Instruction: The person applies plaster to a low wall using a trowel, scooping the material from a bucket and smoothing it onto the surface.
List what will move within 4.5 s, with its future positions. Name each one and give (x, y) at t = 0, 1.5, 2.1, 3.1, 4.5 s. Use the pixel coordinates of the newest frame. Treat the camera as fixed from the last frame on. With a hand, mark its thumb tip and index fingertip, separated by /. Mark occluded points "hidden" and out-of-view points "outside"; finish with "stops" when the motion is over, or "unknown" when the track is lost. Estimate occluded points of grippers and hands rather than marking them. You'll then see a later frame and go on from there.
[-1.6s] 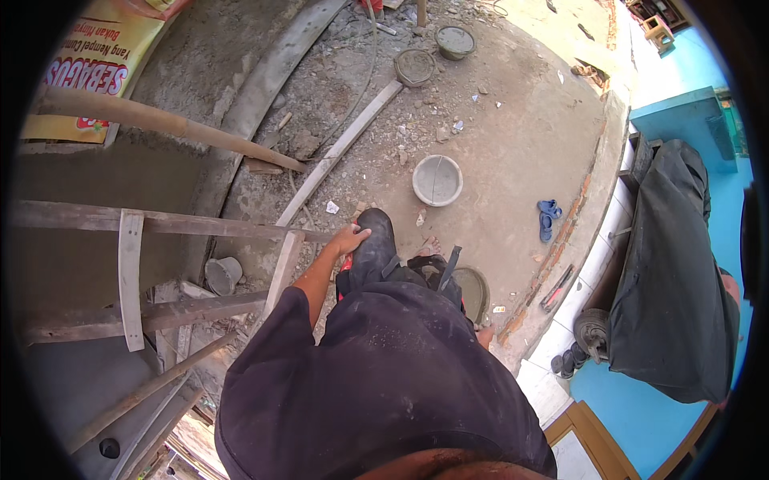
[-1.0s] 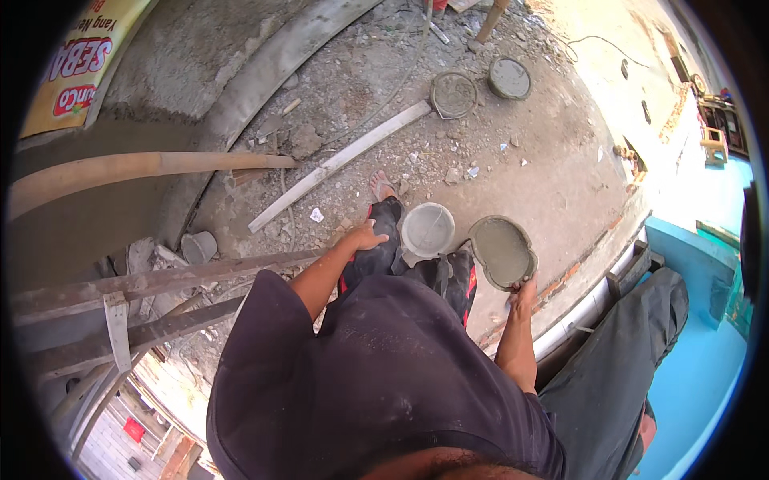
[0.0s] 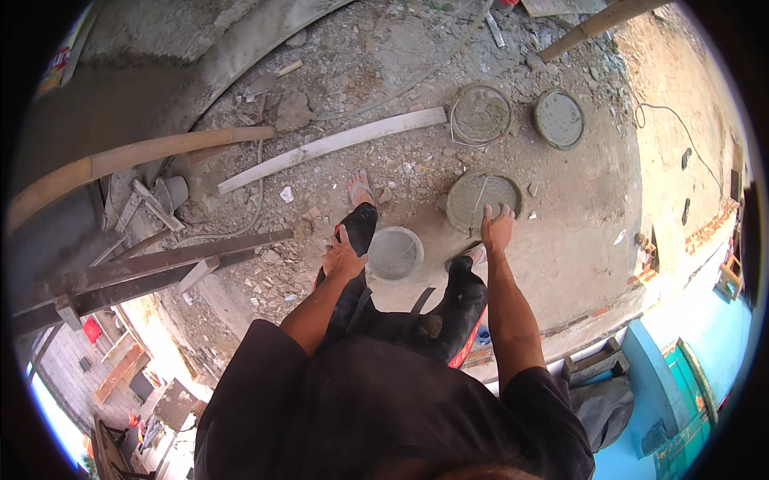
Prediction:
grey bucket of wet mortar: (483, 203) (457, 195) stops
orange plaster-coated bucket: (481, 114) (341, 71) (278, 60) (303, 65) (287, 71)
left hand: (368, 257)/(339, 224) (369, 175)/(348, 172) (354, 194)/(365, 202) (303, 54)/(309, 68) (293, 88)/(305, 82)
right hand: (486, 204)/(502, 203) (370, 71)/(387, 71) (308, 70)/(313, 67) (293, 67)/(296, 69) (310, 71)/(298, 67)

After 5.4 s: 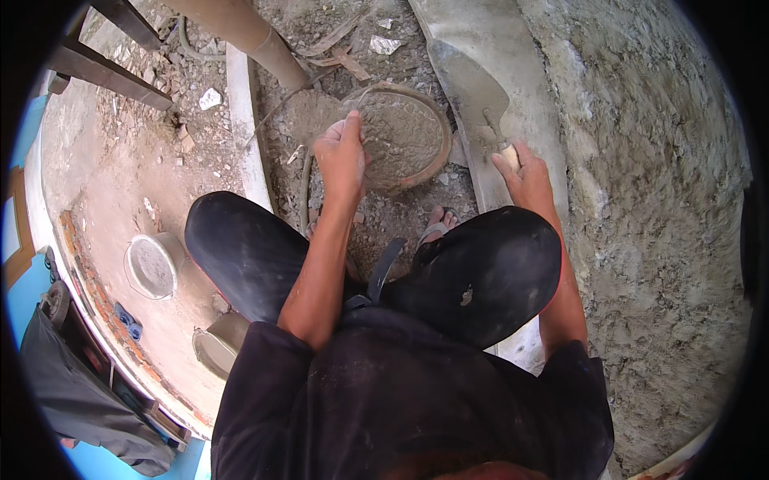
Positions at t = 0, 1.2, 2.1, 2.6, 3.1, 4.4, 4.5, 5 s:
wooden-handled trowel: (482, 102) (415, 169) (435, 154) (442, 150) (378, 51) (436, 120) (409, 103) (579, 9)
left hand: (347, 114)/(356, 135) (349, 131)/(369, 138) (341, 133)/(365, 149) (339, 134)/(360, 150) (329, 142)/(351, 155) (338, 135)/(361, 151) (335, 136)/(357, 153) (330, 137)/(352, 152)
right hand: (498, 157)/(509, 145) (438, 172)/(448, 177) (470, 162)/(479, 155) (473, 181)/(482, 171) (443, 82)/(443, 67) (469, 152)/(478, 139) (450, 134)/(458, 118) (585, 36)/(587, 49)

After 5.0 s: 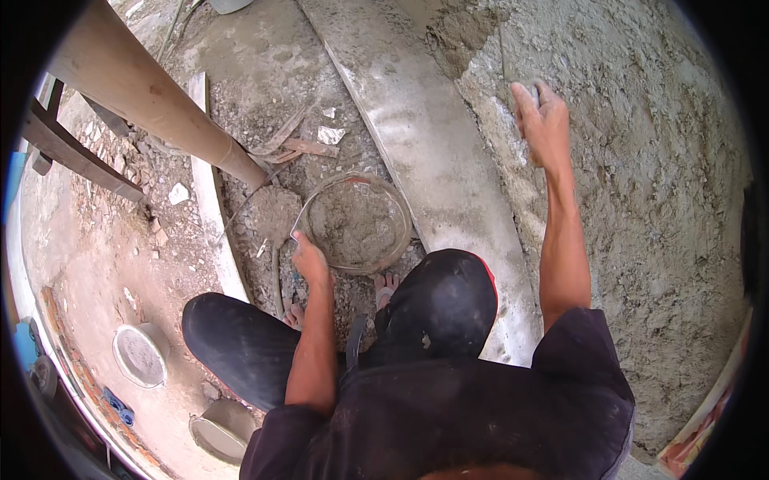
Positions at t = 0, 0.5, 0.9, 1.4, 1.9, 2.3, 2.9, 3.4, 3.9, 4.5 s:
wooden-handled trowel: (505, 70) (383, 237) (383, 222) (533, 96) (382, 241) (394, 215) (565, 73) (381, 245) (363, 228) (520, 140)
right hand: (512, 95)/(516, 106) (407, 245)/(411, 237) (410, 236)/(418, 224) (537, 128)/(537, 143) (403, 238)/(410, 232) (421, 238)/(430, 228) (567, 102)/(564, 117) (404, 247)/(408, 238) (394, 243)/(402, 232) (539, 182)/(547, 190)

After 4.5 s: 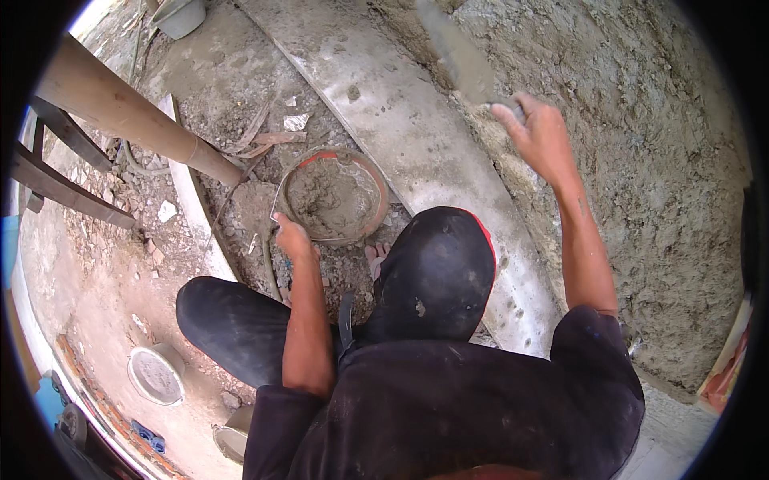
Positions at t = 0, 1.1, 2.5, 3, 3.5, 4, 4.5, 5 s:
wooden-handled trowel: (471, 74) (376, 180) (314, 176) outside (356, 182) (372, 209) (297, 160) outside
left hand: (275, 210)/(297, 213) (279, 207)/(303, 213) (282, 211)/(307, 222) (281, 221)/(305, 228) (280, 206)/(304, 212) (287, 201)/(311, 214) (278, 210)/(303, 218) (282, 218)/(306, 226)
right hand: (499, 110)/(511, 118) (421, 177)/(428, 182) (357, 180)/(359, 163) outside/(455, 8) (395, 193)/(392, 185) (400, 216)/(402, 206) (357, 162)/(358, 144) outside/(479, 10)

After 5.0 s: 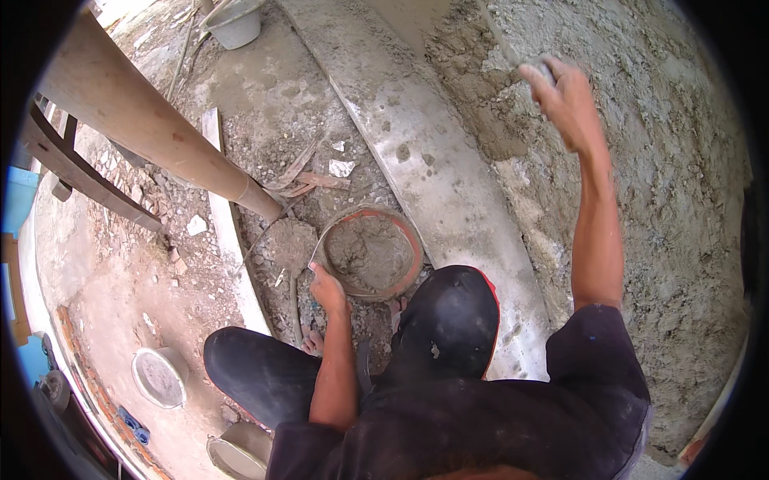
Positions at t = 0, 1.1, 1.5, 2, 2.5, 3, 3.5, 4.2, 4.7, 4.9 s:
orange plaster-coated bucket: (370, 252) (374, 251) (378, 247) (378, 248) (378, 250) (368, 250) (367, 251) (378, 252) (380, 250) (386, 252)
wooden-handled trowel: (503, 46) (398, 249) (496, 126) (440, 228) (408, 262) (361, 254) (551, 151) (394, 243) (400, 249) (402, 269)
left hand: (313, 264)/(334, 273) (314, 254)/(336, 265) (312, 251)/(334, 265) (320, 251)/(339, 266) (321, 257)/(342, 272) (310, 257)/(332, 265) (305, 245)/(322, 251) (321, 246)/(340, 242) (323, 246)/(343, 243) (338, 244)/(357, 239)
right hand: (521, 80)/(532, 95) (429, 265)/(437, 255) (514, 146)/(517, 158) (473, 245)/(479, 239) (433, 279)/(438, 268) (413, 266)/(418, 251) (567, 197)/(572, 201) (434, 260)/(434, 251) (429, 259)/(432, 251) (428, 277)/(433, 268)

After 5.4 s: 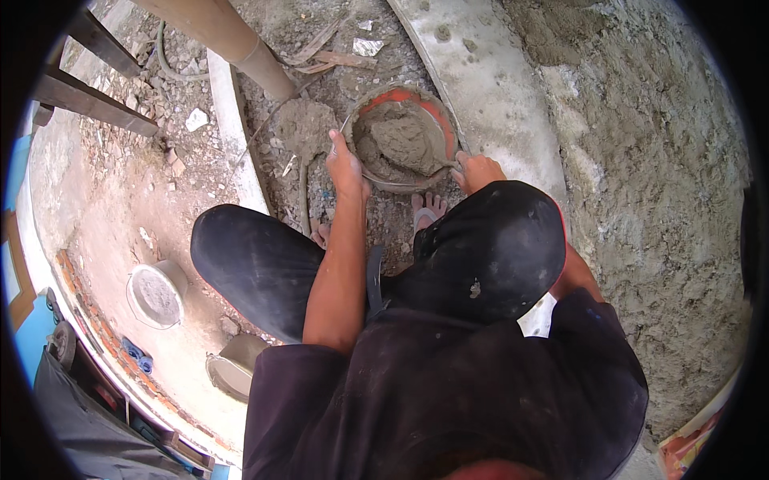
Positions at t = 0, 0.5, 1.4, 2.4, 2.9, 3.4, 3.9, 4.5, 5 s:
wooden-handled trowel: (417, 149) (429, 120) hidden hidden hidden (418, 131) (424, 154) (430, 131) (422, 79)
left hand: (332, 129)/(356, 127) (333, 128)/(355, 125) (335, 134)/(357, 134) (341, 133)/(361, 134) (344, 120)/(362, 121) (349, 121)/(365, 119) (347, 122)/(362, 125) (342, 124)/(359, 125) (332, 133)/(347, 129)
right hand: (456, 174)/(464, 165) (464, 143)/(473, 132) outside unknown

